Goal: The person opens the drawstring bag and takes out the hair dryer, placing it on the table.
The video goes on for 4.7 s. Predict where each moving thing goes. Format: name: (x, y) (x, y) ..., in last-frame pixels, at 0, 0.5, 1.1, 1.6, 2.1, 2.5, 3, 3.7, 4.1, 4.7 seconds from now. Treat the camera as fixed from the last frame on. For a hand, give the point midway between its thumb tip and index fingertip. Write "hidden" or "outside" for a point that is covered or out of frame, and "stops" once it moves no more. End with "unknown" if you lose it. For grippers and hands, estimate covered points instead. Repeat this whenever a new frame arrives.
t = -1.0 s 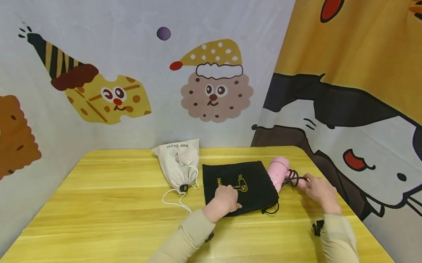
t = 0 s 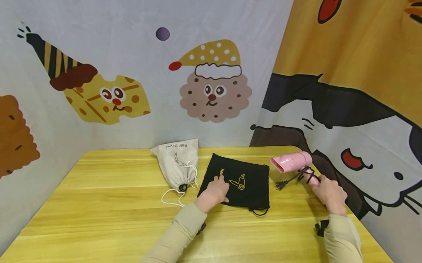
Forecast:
pink hair dryer: (300, 165) (297, 162) stops
black drawstring bag: (236, 183) (239, 183) (239, 180) (242, 182) (242, 182) (242, 182) (244, 180) (248, 178) stops
beige drawstring bag: (178, 163) (178, 163) (178, 163) (178, 163) (178, 163) (178, 162) (178, 162) (181, 162) (195, 163) (196, 164)
left hand: (228, 197) (227, 188) (232, 196) (230, 192) (214, 179) (189, 178) (185, 183) (190, 184) (202, 185) (192, 183)
right hand: (319, 182) (313, 180) (309, 176) (307, 174) (288, 170) (238, 184) (238, 189) (242, 186) (232, 179) (206, 183)

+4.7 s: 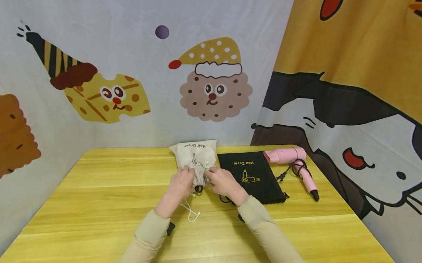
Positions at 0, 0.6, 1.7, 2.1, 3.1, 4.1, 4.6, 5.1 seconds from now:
left hand: (192, 182) (192, 188) (192, 187) (191, 187) (190, 187) (186, 188) (185, 186) (181, 187)
right hand: (206, 182) (205, 184) (203, 183) (207, 182) (205, 183) (214, 184) (216, 181) (221, 181)

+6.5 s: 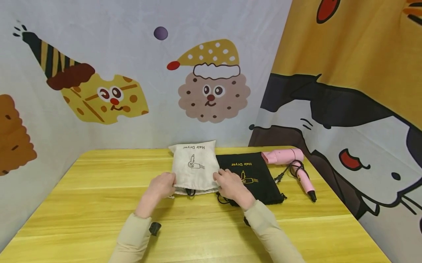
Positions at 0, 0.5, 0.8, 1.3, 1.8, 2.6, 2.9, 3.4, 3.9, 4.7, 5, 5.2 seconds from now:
white hair dryer with black cord: hidden (190, 190) (190, 190) (192, 183) hidden hidden hidden hidden hidden hidden (167, 180) (166, 180)
left hand: (173, 189) (177, 189) (179, 188) (189, 185) (190, 183) (185, 178) (185, 179) (178, 177) (172, 178) (171, 179) (168, 180) (167, 179)
right hand: (218, 184) (197, 187) (197, 183) (199, 170) (195, 171) (212, 173) (217, 173) (224, 167) (225, 167) (229, 169) stops

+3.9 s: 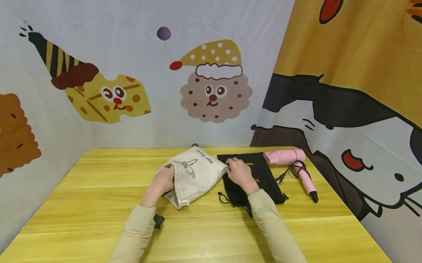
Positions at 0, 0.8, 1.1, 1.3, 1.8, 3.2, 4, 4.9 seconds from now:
beige drawstring bag: (194, 174) (195, 173) (196, 173) (196, 173) (194, 175) (196, 177) (196, 183) (196, 182)
right hand: (226, 167) (230, 169) (233, 170) (232, 171) (225, 169) (226, 167) (209, 158) (213, 160)

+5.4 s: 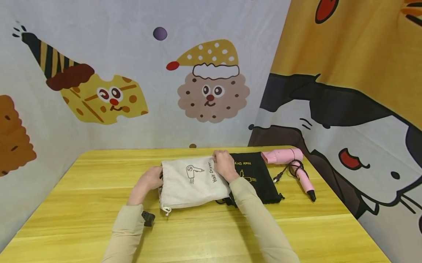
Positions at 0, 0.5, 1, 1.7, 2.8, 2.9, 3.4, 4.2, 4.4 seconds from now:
beige drawstring bag: (194, 181) (194, 179) (194, 180) (192, 180) (192, 181) (192, 181) (191, 181) (190, 178) (187, 174)
left hand: (163, 177) (162, 176) (162, 175) (163, 174) (159, 180) (159, 181) (157, 183) (155, 185) (155, 185)
right hand: (214, 158) (216, 157) (212, 158) (207, 173) (207, 174) (207, 174) (207, 174) (207, 169) (208, 168)

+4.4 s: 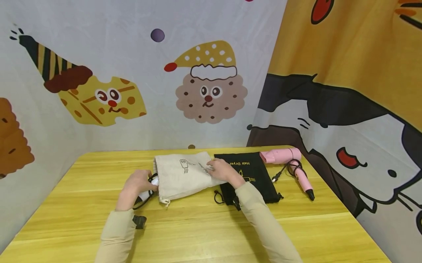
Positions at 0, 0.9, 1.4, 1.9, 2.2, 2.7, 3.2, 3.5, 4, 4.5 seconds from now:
left hand: (154, 186) (156, 183) (156, 184) (151, 184) (150, 183) (148, 184) (145, 184) (144, 184) (141, 185) (140, 185)
right hand: (207, 169) (208, 176) stops

